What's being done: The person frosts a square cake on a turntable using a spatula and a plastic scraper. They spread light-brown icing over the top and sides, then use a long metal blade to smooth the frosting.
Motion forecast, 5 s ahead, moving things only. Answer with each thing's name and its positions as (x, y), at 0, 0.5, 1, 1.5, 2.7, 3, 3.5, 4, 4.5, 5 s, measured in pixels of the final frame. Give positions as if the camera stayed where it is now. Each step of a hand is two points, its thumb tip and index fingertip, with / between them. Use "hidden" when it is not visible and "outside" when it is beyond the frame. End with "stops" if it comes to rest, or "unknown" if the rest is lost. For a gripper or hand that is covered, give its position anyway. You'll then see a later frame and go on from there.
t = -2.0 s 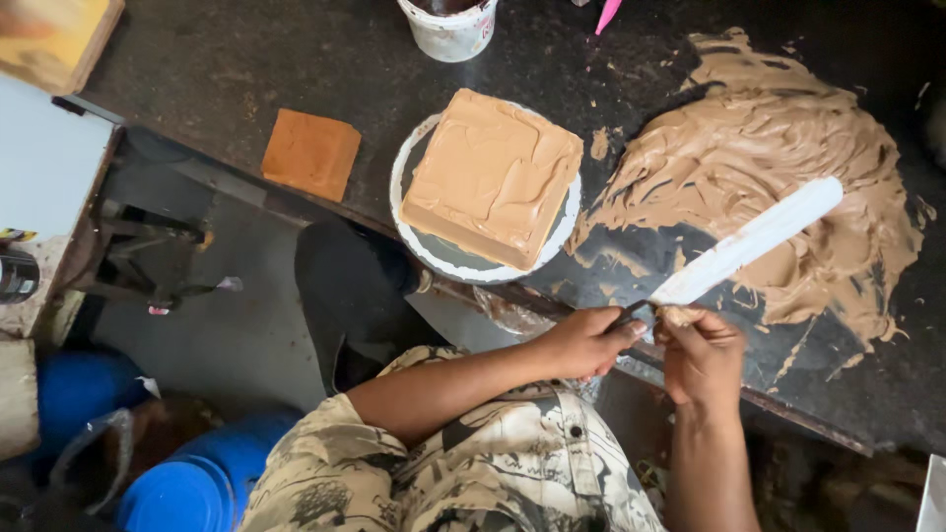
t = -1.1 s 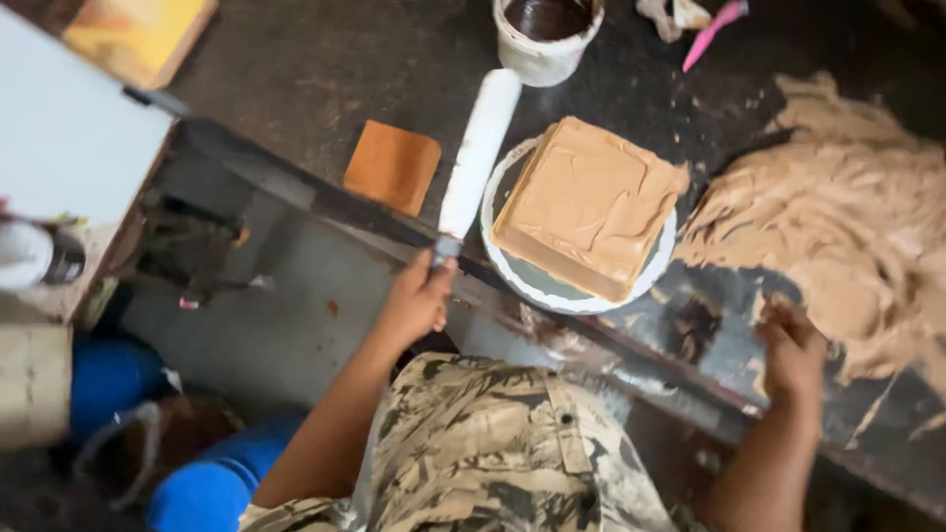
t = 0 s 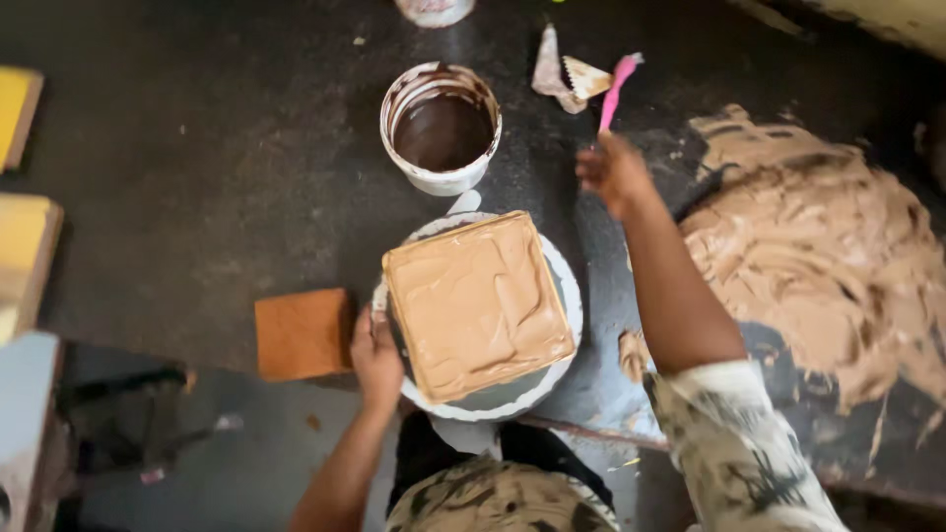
triangular serrated plastic scraper: (585, 78) (610, 81) (591, 127) (592, 104) (693, 341) (674, 315) (602, 272) (559, 215) (544, 215) (531, 237)
square frosted cake on gold board: (477, 306) (484, 319) (466, 291) (455, 296) (411, 242) (428, 245) (443, 242) stops
round white-rimmed turntable: (477, 316) (485, 330) (462, 303) (448, 308) (417, 255) (434, 257) (448, 255) stops
small crumpled whitish piping bag: (551, 71) (551, 71) (571, 155) (468, 15) hidden hidden hidden hidden hidden hidden
left hand: (379, 316)/(376, 302) (384, 322)/(384, 310) (381, 296)/(378, 284) (376, 306)/(375, 293) (388, 322)/(338, 303) (427, 329)/(336, 300) (443, 326)/(357, 276) stops
right hand: (607, 135)/(596, 142) (604, 100)/(602, 99) (616, 148)/(615, 145) (630, 142)/(636, 138) (705, 358)/(707, 357) (717, 314)/(709, 311) (641, 283)/(643, 273) (579, 238)/(572, 231) (561, 242)/(555, 235) (545, 268)/(536, 258)

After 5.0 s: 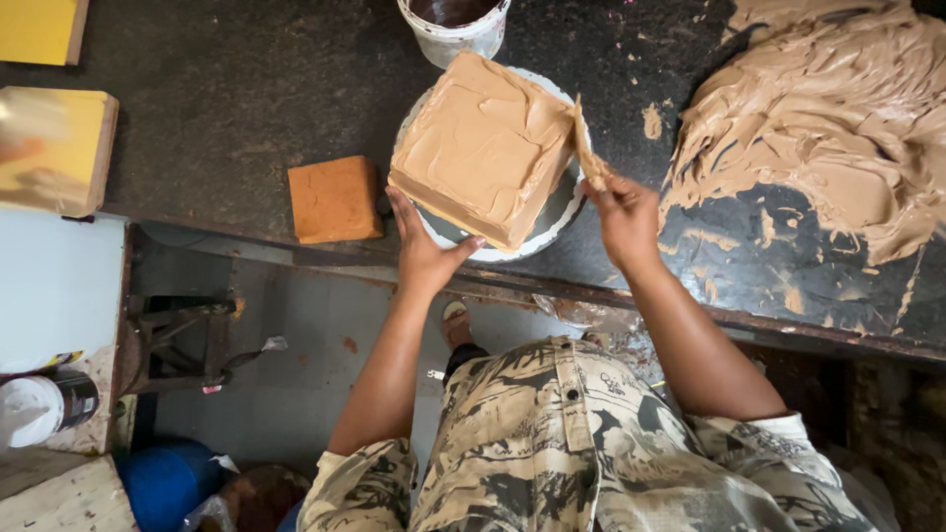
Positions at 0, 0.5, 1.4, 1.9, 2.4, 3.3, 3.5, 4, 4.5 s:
triangular serrated plastic scraper: (587, 145) (525, 279) (669, 187) (616, 111) (585, 161) (695, 261) (671, 186) (602, 128) (580, 143)
square frosted cake on gold board: (483, 148) (483, 148) (483, 148) (483, 148) (483, 148) (469, 135) (474, 146) (477, 154) (479, 154)
round white-rimmed turntable: (489, 164) (489, 164) (489, 164) (489, 164) (489, 164) (480, 146) (483, 155) stops
left hand: (483, 242)/(391, 188) (481, 239)/(388, 188) (489, 243)/(393, 191) (496, 245)/(397, 196) (497, 246)/(395, 197) (392, 245)/(372, 231) (384, 225)/(373, 209) (433, 239)/(400, 202) (437, 242)/(403, 204)
right hand: (598, 182)/(588, 171) (562, 289)/(550, 270) (695, 221)/(703, 211) (629, 147)/(628, 137) (602, 202)/(591, 193) (722, 278)/(715, 269) (695, 221)/(688, 213) (621, 164)/(613, 150) (589, 186)/(582, 173)

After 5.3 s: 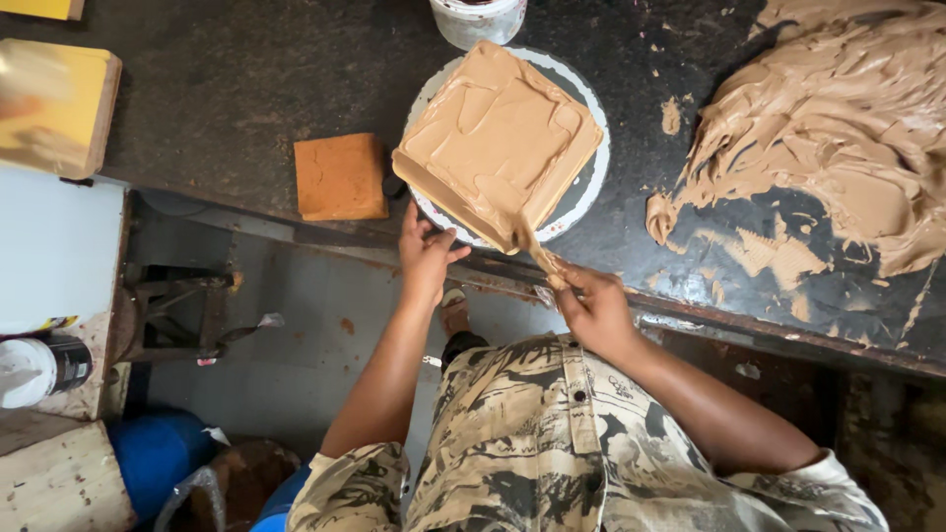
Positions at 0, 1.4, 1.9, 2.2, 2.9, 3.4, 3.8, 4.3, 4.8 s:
triangular serrated plastic scraper: (541, 254) (641, 172) (627, 157) (624, 157) (586, 201) (523, 275) (658, 223) (671, 208) (642, 154)
left hand: (451, 231)/(418, 194) (432, 231)/(429, 218) (452, 239)/(446, 232) (457, 240)/(450, 237) (459, 240)/(448, 234) (465, 239)/(451, 239) (449, 241)/(443, 232) (419, 221)/(420, 213) (444, 230)/(421, 208)
right hand: (559, 282)/(550, 260) (661, 210)/(658, 203) (644, 191)/(641, 184) (639, 192)/(636, 183) (591, 235)/(586, 220) (548, 301)/(537, 289) (674, 275)/(667, 259) (688, 243)/(686, 231) (663, 194)/(659, 184)

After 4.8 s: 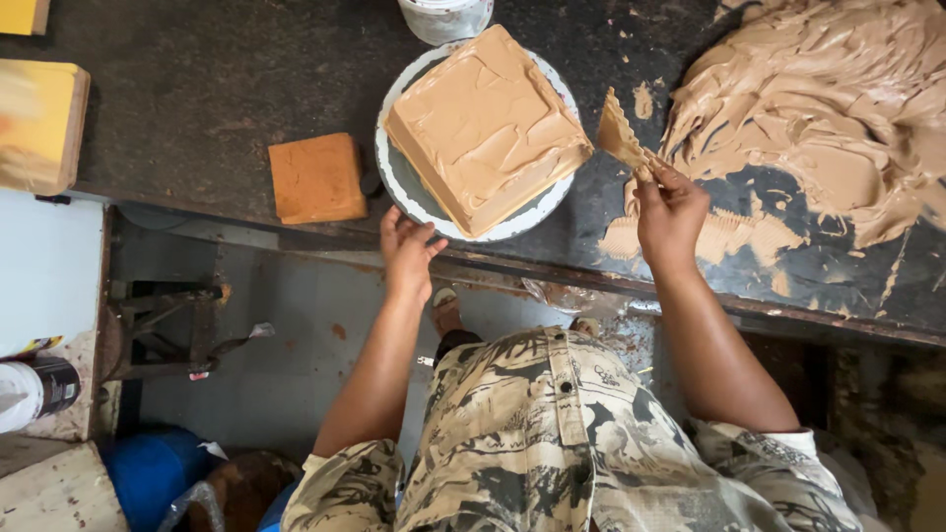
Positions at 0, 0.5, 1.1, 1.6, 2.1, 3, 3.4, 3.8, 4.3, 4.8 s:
triangular serrated plastic scraper: (619, 136) (601, 145) (566, 182) (499, 265) (588, 215) (623, 164) (600, 146) (581, 148) (552, 184) (503, 279)
square frosted cake on gold board: (488, 130) (485, 130) (485, 130) (485, 130) (472, 115) (477, 132) stops
left hand: (428, 224)/(404, 204) (441, 235)/(413, 215) (449, 238)/(420, 221) (456, 239)/(427, 225) (410, 224)/(391, 218) (412, 228)/(398, 217) (423, 236)/(405, 224) (431, 243)/(413, 231) (444, 245)/(425, 234) (461, 250)/(447, 243)
right hand: (643, 175)/(638, 165) (613, 187)/(614, 170) (578, 221)/(574, 203) (549, 285)/(533, 268) (614, 256)/(607, 250) (650, 204)/(661, 183) (625, 183)/(621, 168) (588, 195)/(591, 176) (556, 219)/(560, 194) (557, 290)/(540, 270)

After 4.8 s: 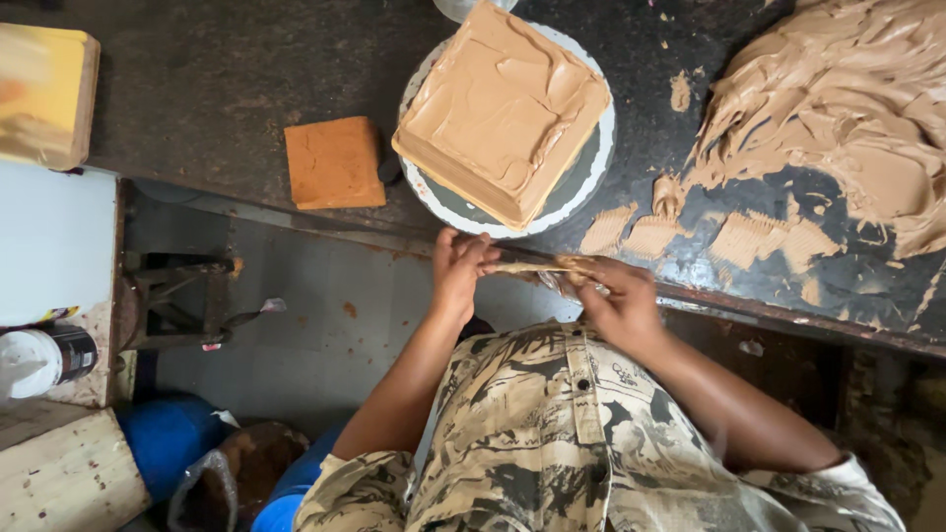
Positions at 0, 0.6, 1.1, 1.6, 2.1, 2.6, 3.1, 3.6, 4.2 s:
long metal spatula with black handle: (389, 170) (389, 170) (389, 170) (365, 172) (339, 175) (313, 177) (751, 125) (738, 308) (711, 175)
triangular serrated plastic scraper: (529, 269) (679, 286) (936, 285) stops
round white-rimmed turntable: (506, 130) (505, 127) (512, 133) (496, 149) stops
left hand: (484, 238)/(469, 231) (470, 233)/(468, 233) (420, 212)/(423, 206) (407, 180)/(392, 159) (401, 175)/(387, 159) (351, 288)/(349, 271) (630, 307)/(622, 305) (585, 341)/(579, 336) (617, 267)/(609, 245)
right hand: (582, 282)/(566, 262) (697, 326)/(688, 313) (883, 286)/(878, 282) (827, 239)/(845, 223) (829, 249)/(854, 234) (825, 231)/(860, 207) (659, 228)/(661, 221) (893, 190)/(913, 169) (699, 259)/(760, 185)

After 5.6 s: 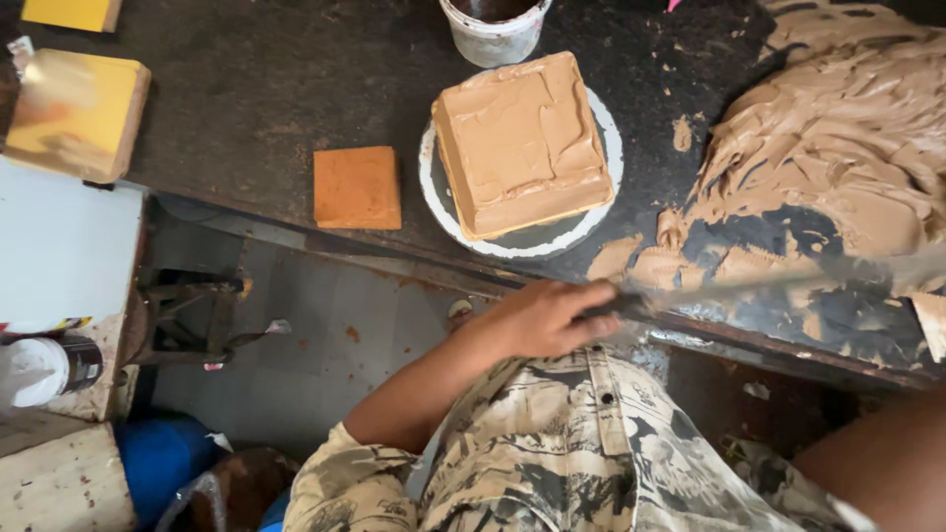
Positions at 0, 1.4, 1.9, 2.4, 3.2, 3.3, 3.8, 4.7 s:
long metal spatula with black handle: (746, 287) (772, 209) (698, 199) (668, 223) (552, 188) (575, 164) (697, 195) (660, 147)
round white-rimmed turntable: (520, 166) (520, 166) (520, 166) (526, 160) (537, 154) stops
left hand: (618, 329)/(614, 312) outside (559, 476)/(584, 420) (436, 243)/(461, 241) (552, 305)/(558, 291) (596, 302)/(594, 268) (617, 279)/(607, 280) (497, 251)/(501, 256)
right hand: (910, 246)/(922, 235) (729, 274)/(755, 216) (707, 277)/(723, 230) (691, 294)/(695, 255) (581, 226)/(569, 192) (587, 213)/(580, 192) (818, 216)/(816, 206) (665, 187)/(669, 181)

